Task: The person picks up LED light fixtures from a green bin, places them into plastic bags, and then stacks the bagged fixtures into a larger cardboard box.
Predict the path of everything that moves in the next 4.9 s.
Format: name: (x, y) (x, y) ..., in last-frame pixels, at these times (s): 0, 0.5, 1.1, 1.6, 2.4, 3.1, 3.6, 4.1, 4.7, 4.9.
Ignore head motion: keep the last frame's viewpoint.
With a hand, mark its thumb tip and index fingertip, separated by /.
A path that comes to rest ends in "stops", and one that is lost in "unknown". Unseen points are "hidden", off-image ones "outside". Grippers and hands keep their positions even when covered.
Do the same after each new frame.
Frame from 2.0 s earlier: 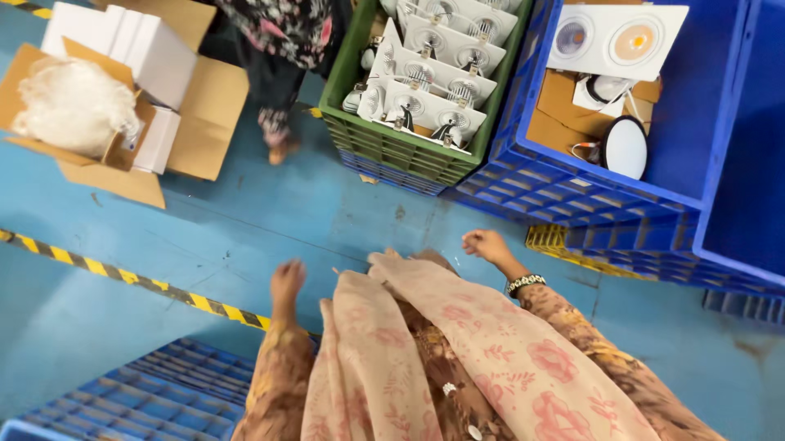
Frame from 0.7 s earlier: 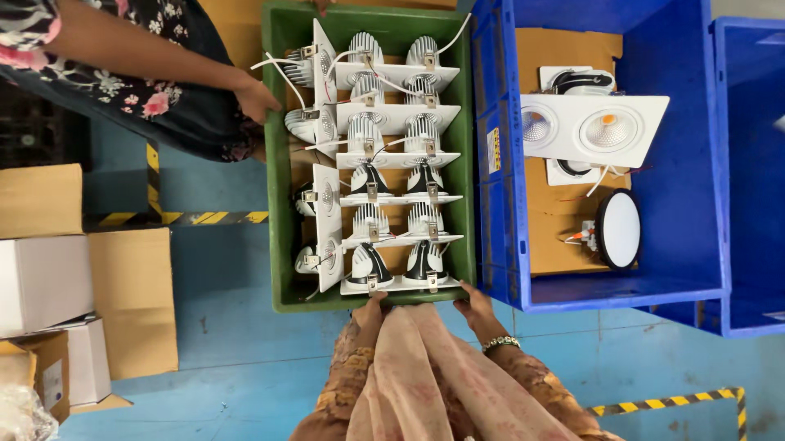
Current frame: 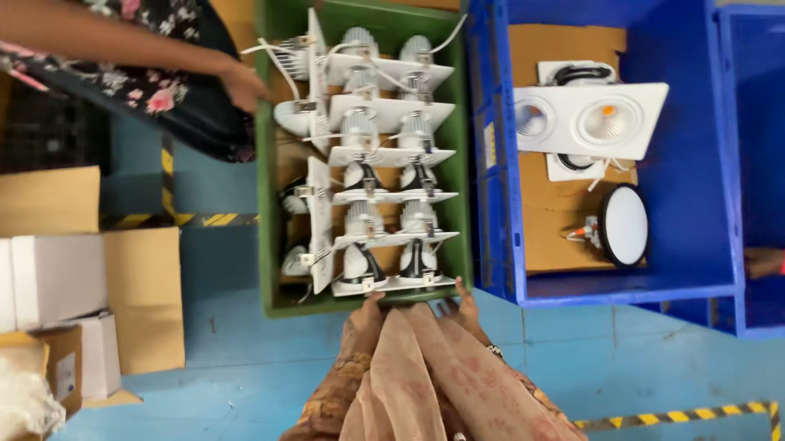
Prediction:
green plastic bin: (364, 149) (307, 151) (320, 155) (308, 181) (245, 250) (257, 270) (253, 273) (257, 286) (264, 327) (260, 323)
white twin LED light fixture: (319, 224) (284, 239) (280, 244) (267, 260) (233, 346) (245, 369) (248, 376) (244, 384) (210, 429) (206, 419)
left hand: (384, 295)/(371, 300) (356, 296)/(354, 302) (341, 307)/(338, 314) (329, 314)/(323, 327) (329, 357)/(328, 370) (348, 372)/(349, 372) (354, 373)/(348, 377) (348, 391)/(344, 395) outside outside
right hand: (460, 281)/(457, 282) (445, 291)/(462, 274) (424, 281)/(438, 276) (417, 289)/(428, 283) (401, 300)/(413, 289) (414, 303)/(431, 294) (417, 309)/(428, 301) (417, 335)/(429, 325) (403, 407)/(418, 399) (401, 407)/(418, 403)

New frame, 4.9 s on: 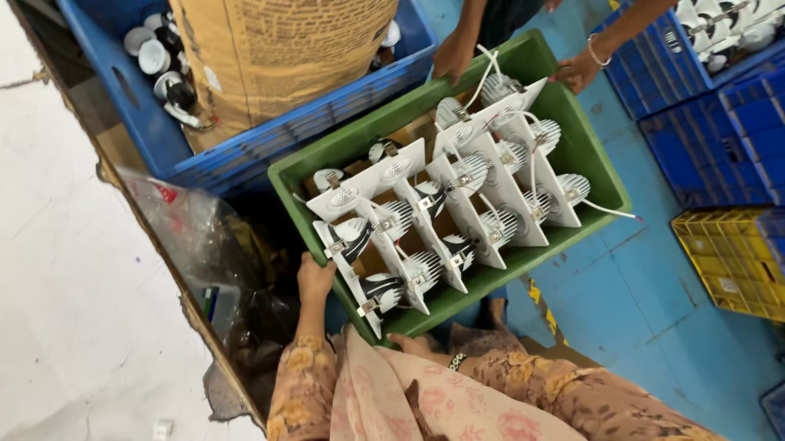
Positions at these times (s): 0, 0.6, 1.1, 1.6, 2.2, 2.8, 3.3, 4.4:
green plastic bin: (448, 190) (412, 203) (421, 185) (396, 206) (399, 203) (399, 215) (383, 206) (350, 212)
white twin LED light fixture: (367, 180) (341, 189) (349, 178) (326, 190) (326, 193) (321, 199) (311, 190) (297, 190)
left hand: (333, 261)/(314, 256) (365, 329)/(334, 329) (358, 312)/(339, 315) (329, 329)/(306, 338) (310, 320)/(299, 329) (304, 320)/(295, 313) (301, 318)/(289, 313) (406, 257)/(404, 247)
right hand: (387, 330)/(392, 344) (486, 311)/(494, 317) (491, 308)/(492, 302) (567, 234)/(580, 246) (545, 226)/(554, 223) (556, 230)/(563, 224) (543, 221)/(560, 211) (563, 370)/(567, 385)

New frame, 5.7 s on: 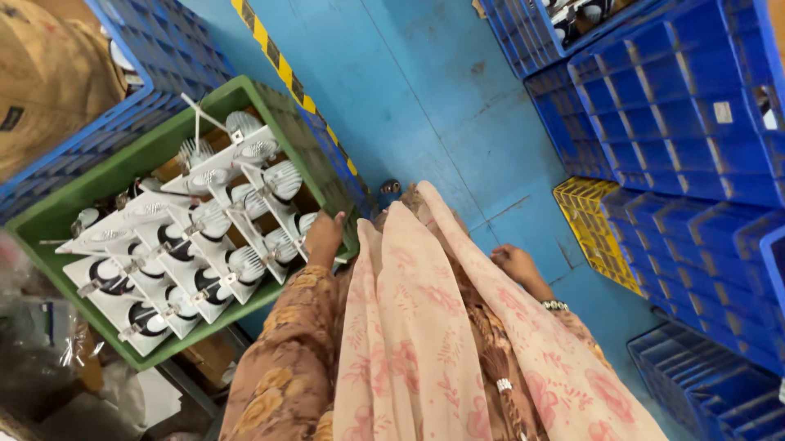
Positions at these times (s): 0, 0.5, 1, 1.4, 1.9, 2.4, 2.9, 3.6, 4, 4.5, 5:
green plastic bin: (184, 227) (194, 211) (205, 196) (187, 270) (148, 273) stops
white twin LED light fixture: (123, 224) (114, 225) (123, 206) (128, 264) (174, 171) stops
left hand: (341, 216)/(323, 219) (329, 231)/(306, 223) (332, 228)/(314, 218) (323, 264)/(289, 261) (332, 281)/(315, 273) (323, 311)/(311, 306) (322, 320)/(314, 316) outside outside (251, 404)/(250, 391) (237, 414)/(231, 416)
right hand: (491, 256)/(493, 251) (536, 228)/(533, 226) (524, 219)/(528, 209) (497, 197)/(519, 163) (366, 190)/(357, 165) (377, 270)/(371, 266) (328, 296)/(319, 287) (301, 275)/(295, 265) (276, 328)/(273, 325) (276, 320)/(267, 315) (293, 211)/(302, 208)

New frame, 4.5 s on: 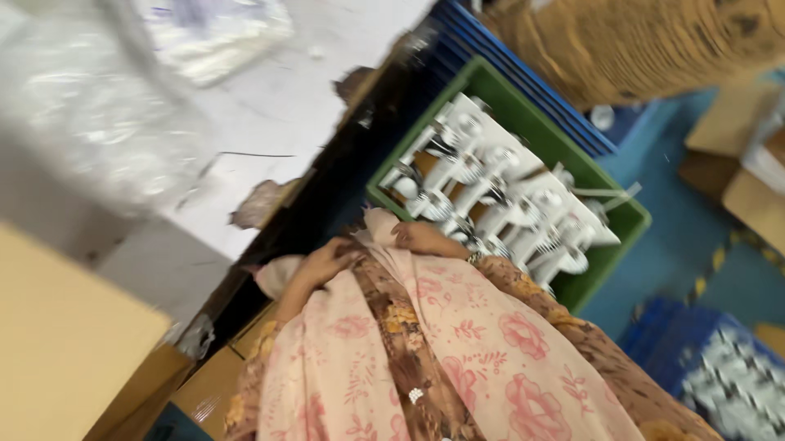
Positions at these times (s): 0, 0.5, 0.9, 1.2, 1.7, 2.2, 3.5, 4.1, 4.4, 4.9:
white twin LED light fixture: (488, 141) (488, 141) (488, 141) (478, 154) (494, 141) (520, 124) (268, 158) (260, 126) (244, 137) (187, 160)
left hand: (359, 256)/(357, 249) (322, 240)/(315, 234) (363, 249)/(359, 237) (385, 266)/(381, 259) (386, 298)/(380, 293) (323, 331)/(319, 330) (269, 268)/(265, 250) outside outside (213, 262)/(176, 242)
right hand: (398, 246)/(395, 234) (488, 234)/(487, 239) (483, 192)/(485, 201) (499, 164)/(507, 146) (493, 146)/(496, 138) (534, 139)/(536, 126) (314, 137)/(312, 135) (284, 93)/(294, 90) (276, 105)/(285, 92) (272, 133)/(278, 118)

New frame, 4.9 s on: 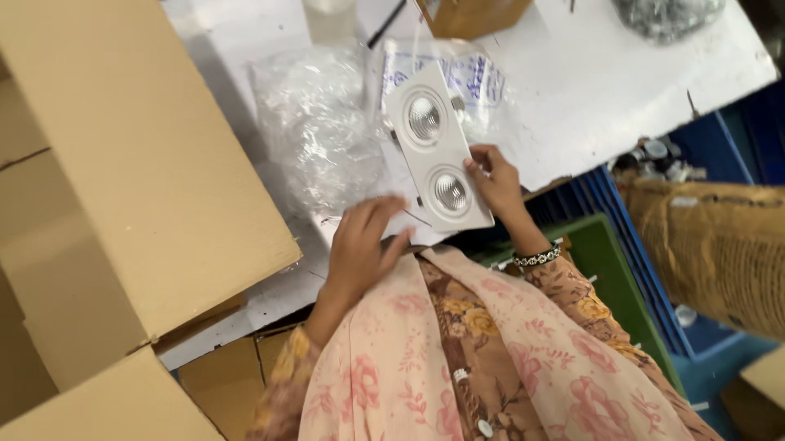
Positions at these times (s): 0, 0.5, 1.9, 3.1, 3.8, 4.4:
clear plastic bag: hidden (320, 138) (417, 160) (366, 168) (410, 165) (375, 182)
left hand: (404, 232)/(394, 205) (346, 199)/(325, 170) (376, 197)/(357, 179) (359, 222)/(354, 201) (462, 248)/(468, 238) (384, 203)/(386, 194)
right hand: (466, 159)/(472, 150) (456, 216)/(451, 206) (461, 177)/(462, 155) (585, 409)/(550, 394) (357, 175)/(355, 117) (424, 222)/(416, 213)

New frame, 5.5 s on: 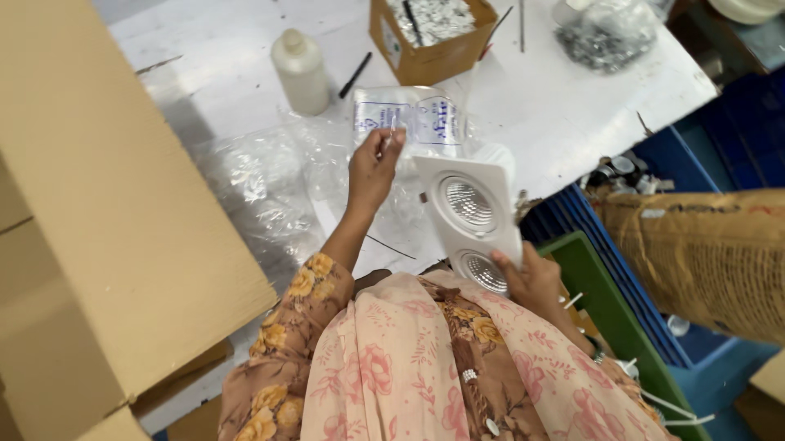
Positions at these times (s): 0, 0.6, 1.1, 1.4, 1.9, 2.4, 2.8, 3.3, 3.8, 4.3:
white twin LED light fixture: (473, 230) (441, 223) (409, 255) (424, 228) (412, 231) (416, 238) (450, 223) (443, 215) (398, 219) (414, 221)
clear plastic bag: (356, 159) (397, 144) (380, 159) (338, 117) (515, 120) (485, 137) (442, 115) (422, 141) (412, 184) (420, 181)
left hand: (402, 134)/(401, 141) (402, 139)/(398, 156) (425, 181)/(417, 176) (383, 183)/(384, 178) (443, 248)/(449, 237) (364, 197)/(364, 195) (378, 222)/(378, 217) (390, 250)/(390, 248) (475, 277)/(476, 259) (376, 244)/(372, 241)
right hand: (497, 255)/(502, 248) (458, 263)/(464, 250) (446, 270)/(445, 259) (447, 242)/(455, 234) (448, 242)/(448, 230) (439, 242)/(440, 239) (475, 220)/(471, 213) (474, 201)/(461, 197) (430, 225)/(424, 207) (445, 214)/(438, 210)

